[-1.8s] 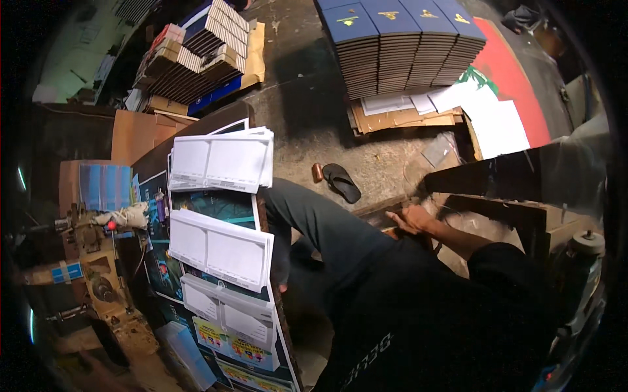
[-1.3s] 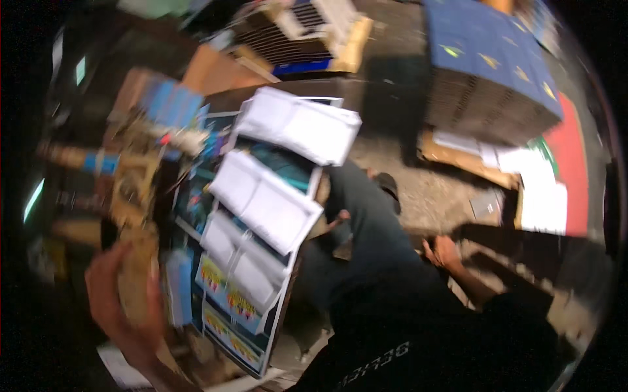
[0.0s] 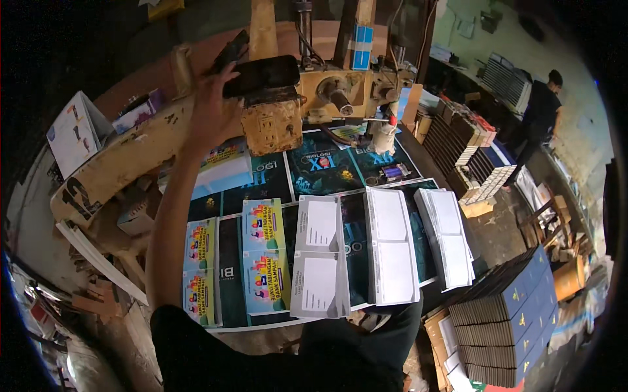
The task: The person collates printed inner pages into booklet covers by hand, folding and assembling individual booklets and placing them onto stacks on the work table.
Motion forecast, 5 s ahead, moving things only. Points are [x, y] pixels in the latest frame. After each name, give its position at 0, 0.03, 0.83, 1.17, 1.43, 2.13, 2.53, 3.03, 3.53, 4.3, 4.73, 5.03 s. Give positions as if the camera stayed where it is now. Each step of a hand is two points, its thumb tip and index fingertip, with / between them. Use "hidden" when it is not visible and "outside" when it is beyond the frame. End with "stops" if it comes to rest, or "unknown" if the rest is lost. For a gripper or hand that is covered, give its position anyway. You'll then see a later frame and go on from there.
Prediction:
small brown bottle: hidden hidden hidden hidden hidden hidden hidden [288, 178] [333, 158] [342, 164] stops
white printed inner sheet: [446, 235] [446, 235] [446, 235] [446, 235] [446, 235] [446, 235] [446, 235] [446, 235] [446, 235] [457, 239] [435, 247] hidden
left hand: [246, 103]/[231, 65] [248, 101]/[235, 64] [341, 351]/[344, 338] [290, 322]/[281, 315] [272, 337]/[263, 331] [252, 346]/[240, 342] [200, 340]/[184, 339] [302, 186]/[286, 164] [336, 175]/[332, 143] [399, 296]/[402, 279] [395, 294]/[394, 272] [363, 309]/[359, 283]
right hand: [398, 368]/[401, 371] [398, 369]/[401, 372] [389, 374]/[390, 378] [388, 375]/[387, 380] [390, 379]/[389, 382] [394, 379]/[394, 379] [388, 373]/[388, 373] [387, 370]/[389, 367] [443, 338]/[446, 340] [472, 252]/[480, 245] [447, 266]/[453, 252] [423, 266]/[425, 256]

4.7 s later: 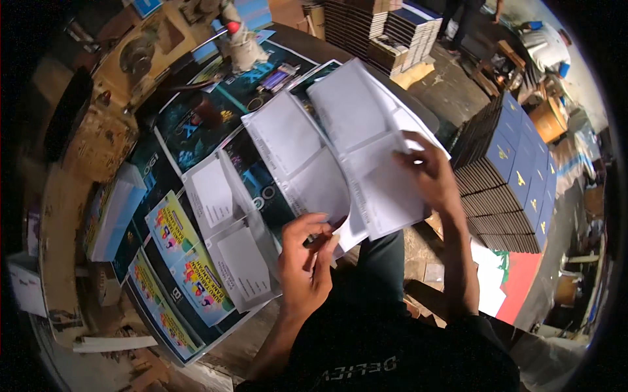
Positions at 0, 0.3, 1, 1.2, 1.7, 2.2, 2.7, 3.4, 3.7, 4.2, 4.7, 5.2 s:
white printed inner sheet: [299, 165] [326, 168] [329, 162] [328, 161] [292, 178] hidden hidden hidden hidden hidden hidden hidden
grey title page sheet: [229, 228] [229, 228] [229, 228] [229, 228] [229, 224] [263, 208] [233, 303] hidden hidden hidden hidden hidden
colourful booklet cover: [188, 257] [188, 257] [188, 257] [188, 257] [188, 257] [188, 257] [188, 256] [154, 295] [158, 303] stops
white printed inner sheet: hidden hidden hidden hidden hidden [306, 166] [306, 166] [306, 166] [306, 166] [306, 166] [289, 161] [333, 162]
left hand: [335, 240]/[317, 213] [306, 275]/[281, 248] [289, 299]/[270, 284] [290, 293]/[275, 282] [251, 293]/[245, 297] [229, 302]/[217, 289] [193, 322]/[193, 319] [148, 315]/[131, 313] [193, 268]/[175, 253] [359, 227]/[348, 207] [323, 239]/[316, 227] [291, 288]/[264, 265]
right hand: [398, 162]/[399, 139] [366, 174]/[364, 157] [341, 191]/[359, 156] [339, 190]/[358, 156] [316, 206]/[319, 163] [270, 220]/[286, 187] [204, 269]/[206, 241] [391, 123]/[405, 106] [414, 143]/[426, 131] [402, 152]/[414, 132] [412, 150]/[416, 123] [362, 158]/[366, 151]

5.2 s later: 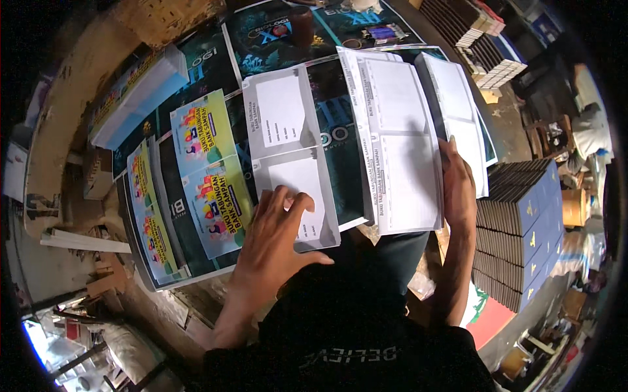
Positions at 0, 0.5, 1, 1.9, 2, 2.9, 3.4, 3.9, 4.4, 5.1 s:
white printed inner sheet: [402, 137] [359, 136] hidden hidden hidden hidden hidden hidden hidden hidden
grey title page sheet: [287, 154] [287, 150] [319, 151] hidden hidden hidden hidden hidden hidden hidden
colourful booklet cover: [211, 169] [211, 169] [211, 169] [189, 193] [163, 196] [152, 214] stops
white printed inner sheet: [456, 120] [456, 120] [456, 120] [456, 120] [456, 120] [464, 138] [455, 139] [434, 117] [417, 126] [399, 122]
left hand: [327, 246]/[309, 211] [277, 231]/[267, 237] [238, 243]/[230, 226] [171, 224]/[162, 216] [153, 224]/[145, 215] [415, 209]/[419, 171] [413, 212]/[412, 178] [443, 155]/[423, 109] [417, 157]/[394, 111] [388, 150]/[352, 117]
right hand: [445, 148]/[439, 143] [379, 167]/[392, 127] [342, 159]/[363, 138] [209, 220]/[208, 175] [208, 229]/[205, 181] [488, 178]/[495, 178] [487, 171]/[491, 164] [483, 218]/[479, 211] [464, 234]/[449, 219] [437, 232]/[429, 198]

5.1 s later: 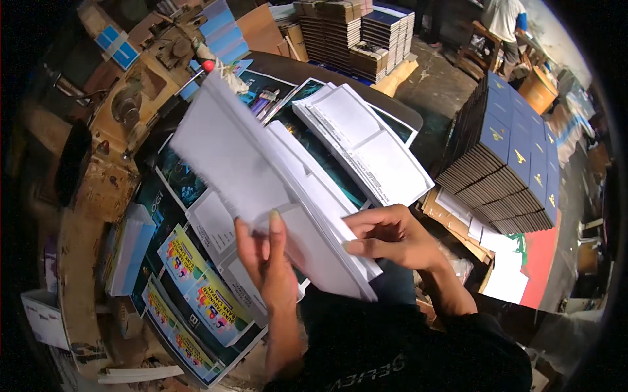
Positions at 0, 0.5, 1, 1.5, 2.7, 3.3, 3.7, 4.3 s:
white printed inner sheet: [275, 191] [443, 104] [397, 133] hidden hidden hidden hidden hidden
white printed inner sheet: [295, 186] [295, 186] [292, 185] [323, 184] hidden hidden hidden hidden
grey title page sheet: [222, 255] [222, 255] [222, 255] [222, 255] [237, 255] [240, 323] hidden hidden
colourful booklet cover: [203, 284] [203, 284] [203, 284] [203, 284] [203, 284] [204, 277] [165, 317] [170, 315]
white printed inner sheet: hidden hidden [349, 147] [349, 147] [349, 147] [349, 147] [349, 147] [367, 133]
left hand: [274, 220]/[250, 206] [361, 233]/[342, 208] [338, 239]/[324, 225] [308, 278]/[292, 265] [250, 327]/[231, 310] [212, 338]/[210, 337] [170, 344]/[164, 338] [172, 311]/[146, 309]
right hand: [349, 254]/[333, 229] [461, 157]/[463, 139] [429, 151]/[432, 126] [358, 182]/[357, 168] [278, 251]/[286, 217] [213, 296]/[214, 267] [213, 324]/[192, 290] [411, 140]/[414, 132]

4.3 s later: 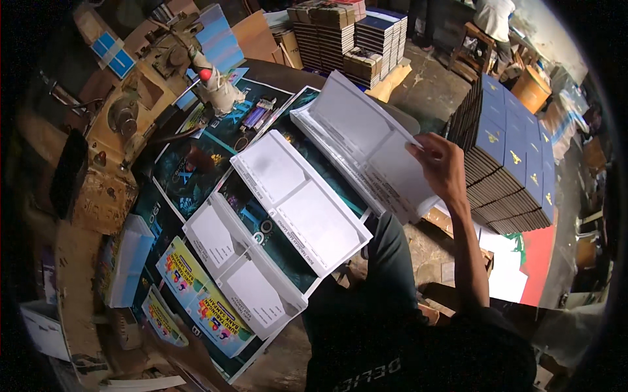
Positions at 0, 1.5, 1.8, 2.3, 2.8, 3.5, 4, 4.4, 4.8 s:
colourful booklet cover: [172, 325] [182, 339] [182, 339] [182, 339] [182, 339] [182, 339] [182, 339] hidden hidden
white printed inner sheet: [368, 142] [419, 124] [343, 180] hidden hidden hidden hidden hidden hidden
white printed inner sheet: [299, 198] [299, 189] [280, 197] [318, 189] [276, 222] hidden hidden hidden hidden
grey title page sheet: [242, 265] [242, 265] [242, 265] [242, 265] [225, 266] [252, 249] hidden hidden hidden
colourful booklet cover: [203, 296] [203, 296] [203, 296] [203, 296] [203, 296] [202, 295] [208, 296] [164, 334] [177, 329]
left hand: [175, 321]/[147, 320] [339, 243]/[314, 218] [310, 267]/[306, 255] [294, 313]/[275, 301] [252, 323]/[247, 324] [224, 339]/[219, 338] [209, 349]/[201, 341] [169, 359]/[157, 355] [174, 335]/[150, 339]
right hand: [411, 148]/[414, 140] [442, 130]/[439, 122] [360, 179]/[368, 157] [335, 175]/[357, 168] [291, 233]/[292, 204] [259, 268]/[260, 237] [208, 304]/[207, 289] [217, 335]/[197, 306] [390, 158]/[401, 137]

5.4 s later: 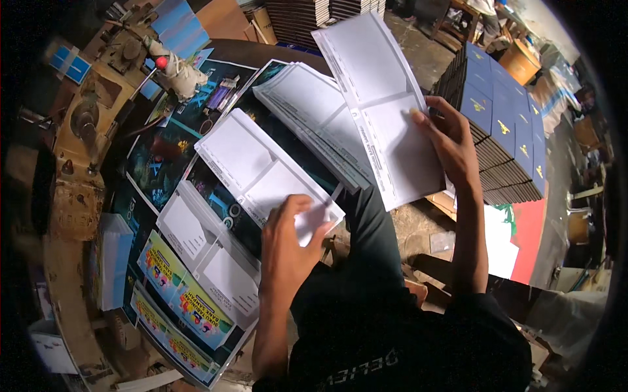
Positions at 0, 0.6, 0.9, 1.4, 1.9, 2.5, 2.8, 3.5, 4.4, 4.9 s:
white printed inner sheet: [383, 108] [321, 152] hidden hidden hidden hidden hidden hidden hidden hidden
white printed inner sheet: [265, 173] [251, 176] [294, 171] [298, 164] [242, 222] hidden hidden hidden hidden hidden
grey title page sheet: [208, 255] [208, 255] [208, 255] [208, 255] [204, 264] [228, 238] [208, 279] hidden hidden hidden
colourful booklet cover: [184, 289] [184, 289] [184, 289] [184, 289] [184, 289] [179, 290] [175, 293] [170, 333] stops
white printed inner sheet: [312, 122] [312, 122] [312, 122] [312, 122] [312, 122] [312, 122] [312, 122] [312, 122] [374, 102] [351, 104]
left hand: [326, 223]/[307, 203] [302, 243]/[288, 226] [281, 278]/[258, 262] [248, 304]/[246, 304] [244, 321]/[236, 323] [209, 331]/[201, 324] [196, 346]/[201, 346] [173, 356]/[169, 354] [326, 229]/[305, 205] [312, 235]/[291, 213]
right hand: [414, 113]/[415, 107] [338, 149]/[341, 131] [324, 162]/[328, 149] [305, 175]/[324, 145] [249, 238]/[238, 206] [232, 256]/[232, 225] [201, 279]/[197, 248] [212, 279]/[199, 225] [415, 122]/[414, 104] [389, 120]/[390, 100]

